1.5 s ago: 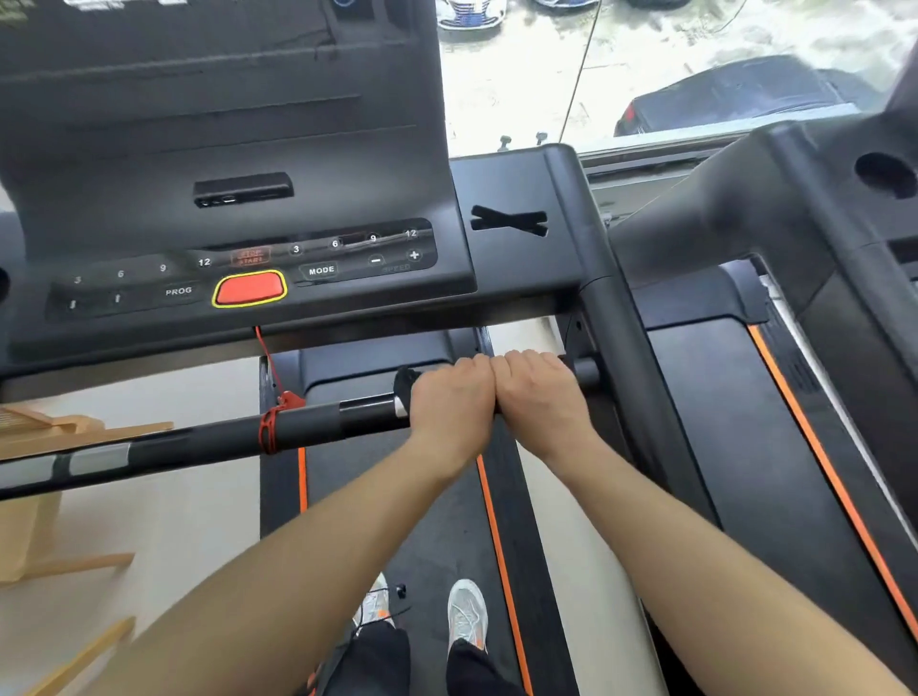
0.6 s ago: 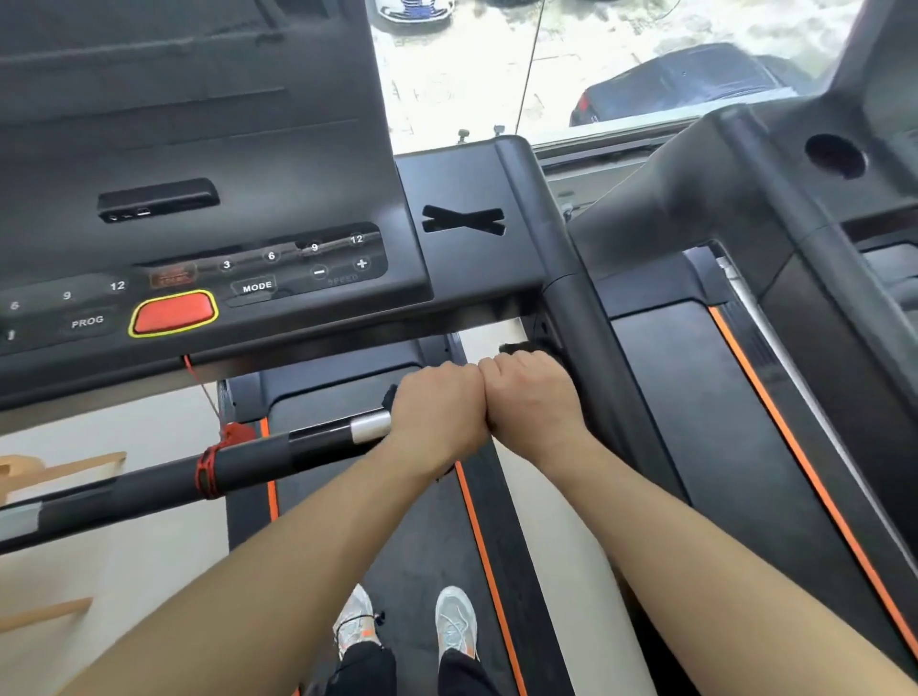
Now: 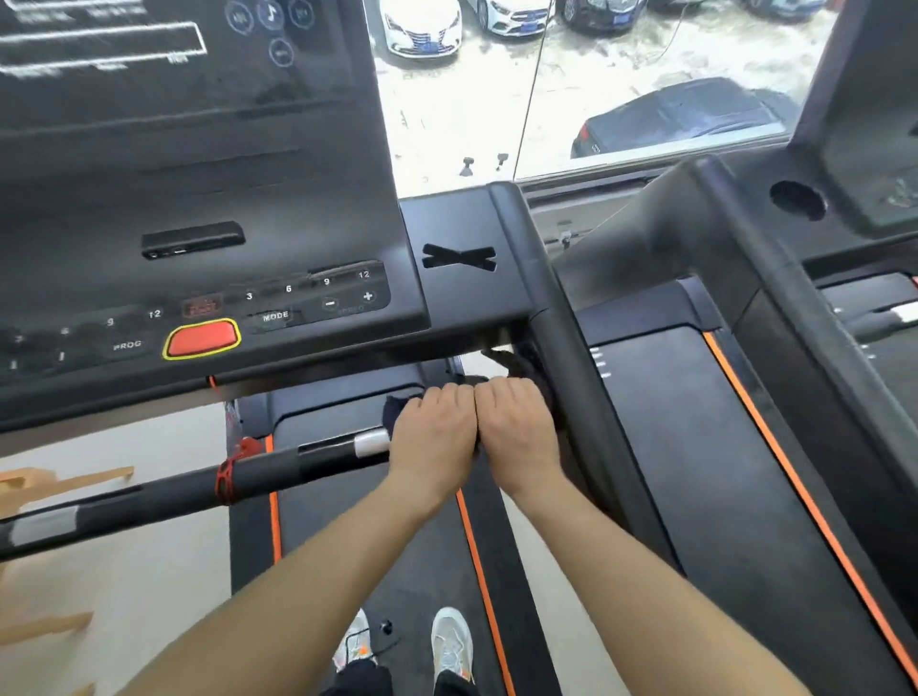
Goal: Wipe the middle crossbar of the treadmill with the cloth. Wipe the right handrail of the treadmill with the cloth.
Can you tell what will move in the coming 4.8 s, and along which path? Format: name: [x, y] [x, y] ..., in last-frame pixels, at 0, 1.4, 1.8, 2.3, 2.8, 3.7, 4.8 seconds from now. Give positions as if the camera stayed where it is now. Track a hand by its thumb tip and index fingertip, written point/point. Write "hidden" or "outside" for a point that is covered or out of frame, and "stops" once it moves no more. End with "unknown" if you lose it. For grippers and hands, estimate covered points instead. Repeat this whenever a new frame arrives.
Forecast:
black cloth: [476, 380] [499, 256] [465, 192] [462, 219] [487, 199] [480, 271] [553, 321]
left hand: [455, 438]/[458, 421] [487, 227]/[459, 256] [482, 210]/[471, 178] [507, 239]/[494, 208] [478, 186]/[465, 201] [547, 278]/[528, 240] [551, 336]/[534, 342]
right hand: [507, 416]/[489, 411] [552, 251]/[536, 267] [494, 203]/[502, 180] [520, 231]/[525, 209] [501, 182]/[492, 191] [550, 275]/[544, 257] [577, 337]/[577, 323]

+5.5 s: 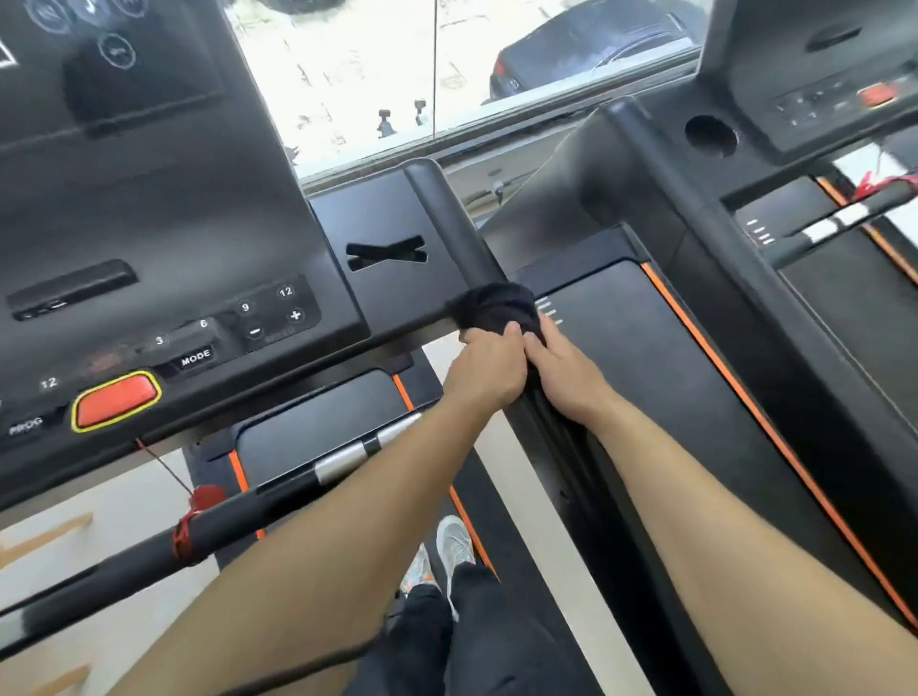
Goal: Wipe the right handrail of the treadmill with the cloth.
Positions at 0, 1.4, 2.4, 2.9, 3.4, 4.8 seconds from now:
black cloth: [502, 311] [545, 401] [658, 606] [651, 599] outside outside
left hand: [502, 342]/[494, 343] [554, 416]/[539, 415] [686, 641]/[660, 619] [664, 621]/[638, 590] outside outside
right hand: [527, 334]/[513, 318] [569, 412]/[550, 420] [695, 632]/[663, 611] [687, 625]/[658, 615] outside outside

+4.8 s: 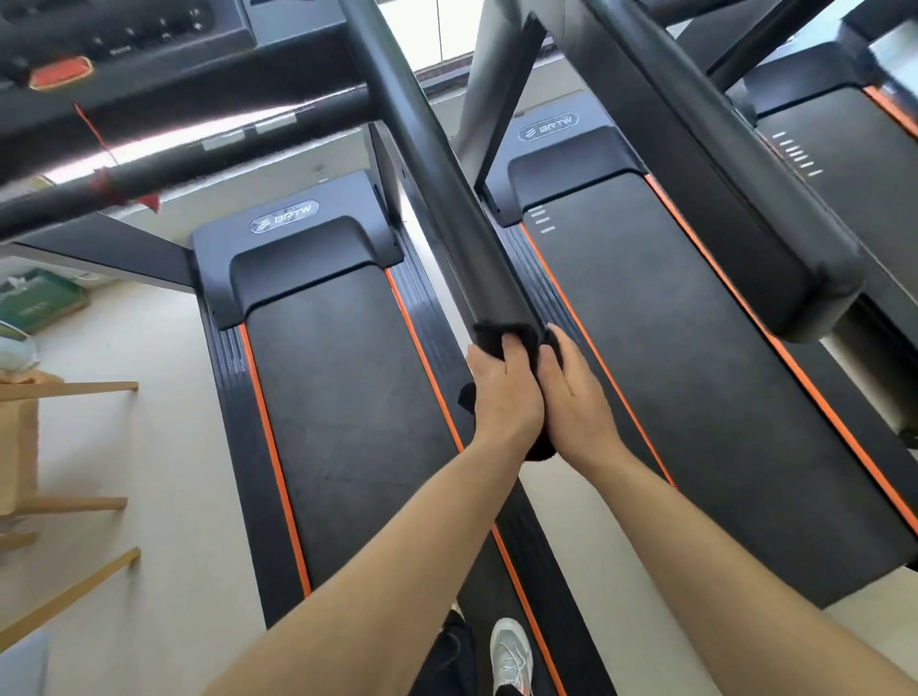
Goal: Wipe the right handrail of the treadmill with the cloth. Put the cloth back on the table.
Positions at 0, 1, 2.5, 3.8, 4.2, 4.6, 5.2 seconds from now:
black cloth: [522, 359] [530, 489] hidden outside outside outside outside
left hand: [507, 338]/[512, 346] [512, 429]/[508, 431] unknown
right hand: [543, 350]/[531, 336] [561, 466]/[560, 449] unknown

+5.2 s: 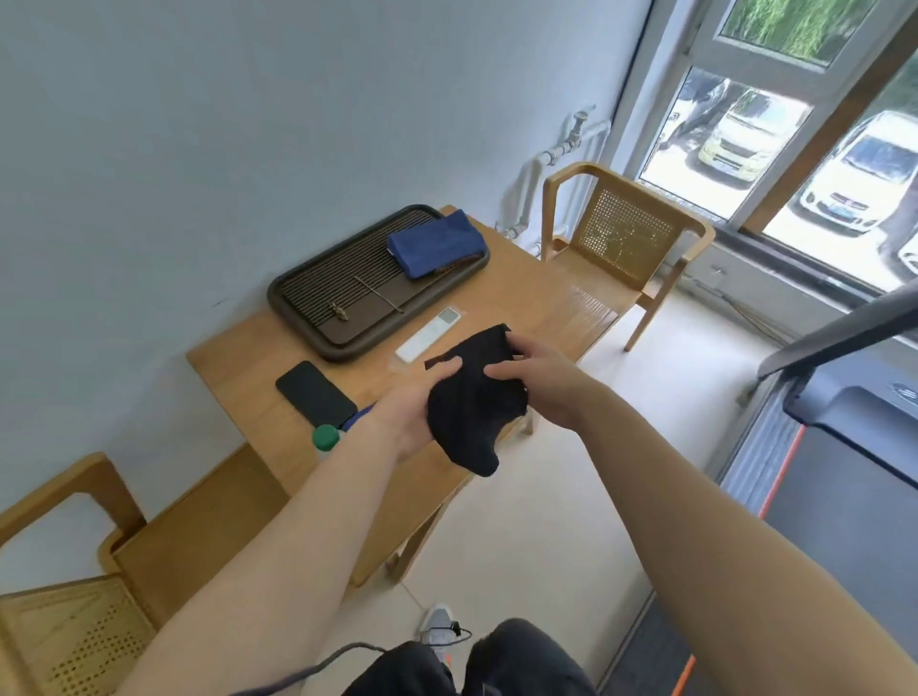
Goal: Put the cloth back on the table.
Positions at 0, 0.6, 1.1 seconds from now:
black cloth: [473, 399] [491, 328] [492, 342]
left hand: [464, 360]/[469, 373] [480, 336]/[469, 310] [460, 323]/[453, 321]
right hand: [484, 372]/[477, 349] [507, 333]/[490, 312] [484, 327]/[474, 323]

